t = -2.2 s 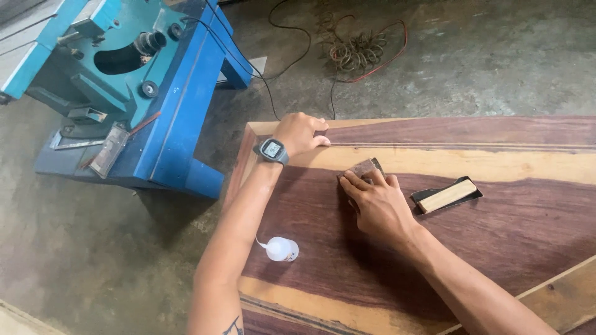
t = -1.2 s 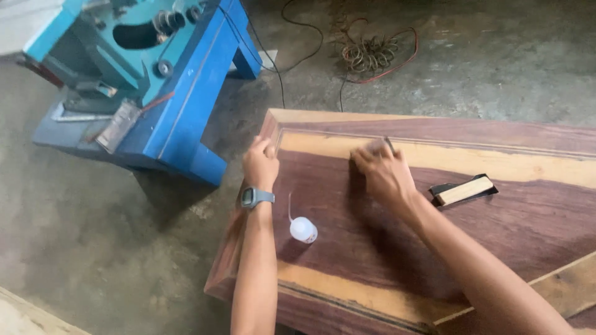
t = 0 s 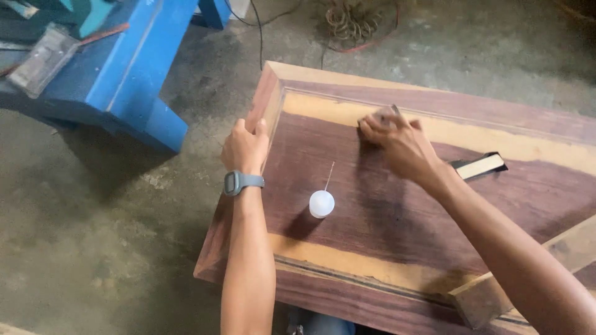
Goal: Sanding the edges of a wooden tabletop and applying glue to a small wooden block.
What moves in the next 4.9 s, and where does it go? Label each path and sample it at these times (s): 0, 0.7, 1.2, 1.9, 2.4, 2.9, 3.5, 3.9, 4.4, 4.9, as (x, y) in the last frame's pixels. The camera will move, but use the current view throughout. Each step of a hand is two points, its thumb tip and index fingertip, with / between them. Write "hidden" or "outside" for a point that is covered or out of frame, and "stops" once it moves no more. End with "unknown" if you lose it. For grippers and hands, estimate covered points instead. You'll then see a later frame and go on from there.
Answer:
flat reddish-brown sanding pad: (382, 122) (378, 110) (380, 120) (376, 115) (374, 132) (359, 141) (350, 115) (352, 115) (354, 114) (361, 134)
right hand: (391, 148)/(359, 123) (364, 121)/(360, 103) (367, 138)/(355, 118) (364, 129)/(356, 108) (367, 153)/(358, 140) (372, 155)/(361, 133) (365, 135)/(364, 103) (364, 132)/(367, 111) (360, 134)/(366, 116) (376, 157)/(371, 135)

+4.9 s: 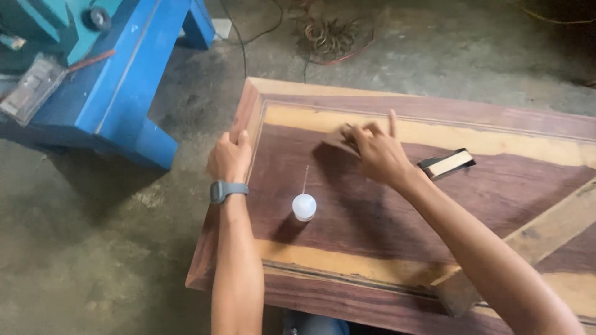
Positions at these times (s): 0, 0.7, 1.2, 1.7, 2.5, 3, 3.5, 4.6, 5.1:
small white glue bottle with thin nozzle: (304, 207) (304, 207) (304, 207) (304, 207) (304, 207) (304, 207) (304, 207) (304, 207) (303, 189)
flat reddish-brown sanding pad: (342, 139) (328, 117) (331, 117) (339, 130) (327, 122) (335, 129) (346, 140) (355, 179) (362, 184)
left hand: (243, 134)/(228, 138) (244, 132)/(228, 136) (242, 132)/(227, 136) (245, 134)/(228, 137) (243, 133)/(229, 137) (244, 132)/(228, 136) (244, 132)/(228, 136) (246, 142)/(231, 128) (320, 200)/(310, 183)
right hand: (357, 160)/(351, 140) (334, 124)/(337, 112) (333, 127)/(343, 116) (349, 137)/(335, 125) (338, 125)/(330, 112) (343, 141)/(340, 124) (357, 152)/(336, 132) (375, 197)/(357, 171) (380, 202)/(358, 173)

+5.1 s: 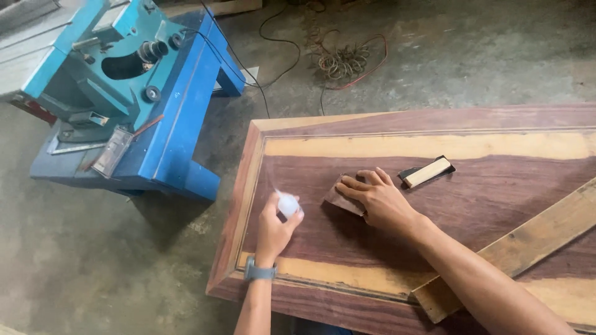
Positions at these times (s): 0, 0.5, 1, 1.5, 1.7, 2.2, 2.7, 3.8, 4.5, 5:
small white glue bottle with thin nozzle: (289, 206) (285, 157) (274, 158) stops
left hand: (303, 214)/(294, 200) (296, 164)/(284, 147) (283, 158)/(278, 150) stops

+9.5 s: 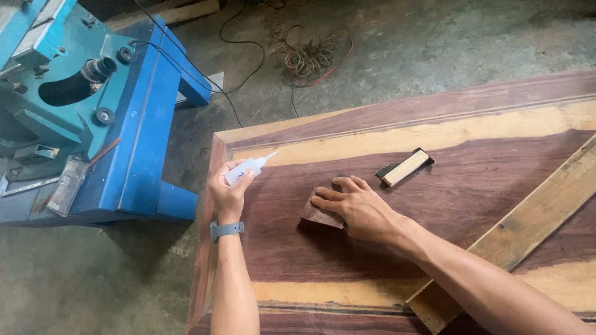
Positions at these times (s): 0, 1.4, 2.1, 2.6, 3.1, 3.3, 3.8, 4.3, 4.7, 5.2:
small white glue bottle with thin nozzle: (244, 170) (255, 170) (236, 163) (241, 161) (246, 163) (249, 165) (252, 161) stops
flat reddish-brown sanding pad: (322, 207) (323, 208) (311, 178) (298, 151) (295, 142) (313, 186) (315, 175) (318, 165) (315, 167) (321, 163)
left hand: (255, 169)/(247, 164) (266, 169)/(258, 164) (242, 166)/(231, 151) (251, 163)/(231, 154) (258, 164)/(237, 155) (261, 165)/(244, 154) (263, 162)/(248, 154) stops
right hand: (348, 224)/(316, 201) (348, 225)/(316, 201) (327, 187)/(301, 170) (311, 157)/(302, 148) (309, 147)/(289, 136) (318, 195)/(303, 180) (344, 186)/(309, 170) (333, 178)/(308, 162) (333, 186)/(311, 165) (335, 176)/(314, 159)

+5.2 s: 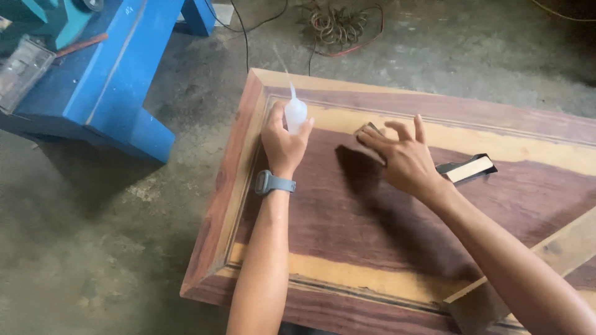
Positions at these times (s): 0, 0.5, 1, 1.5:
flat reddish-brown sanding pad: (367, 142) (356, 134) (341, 111) (346, 101)
right hand: (379, 160)/(361, 135) (368, 151)/(349, 122) (350, 118)/(339, 106) (355, 110)/(342, 97)

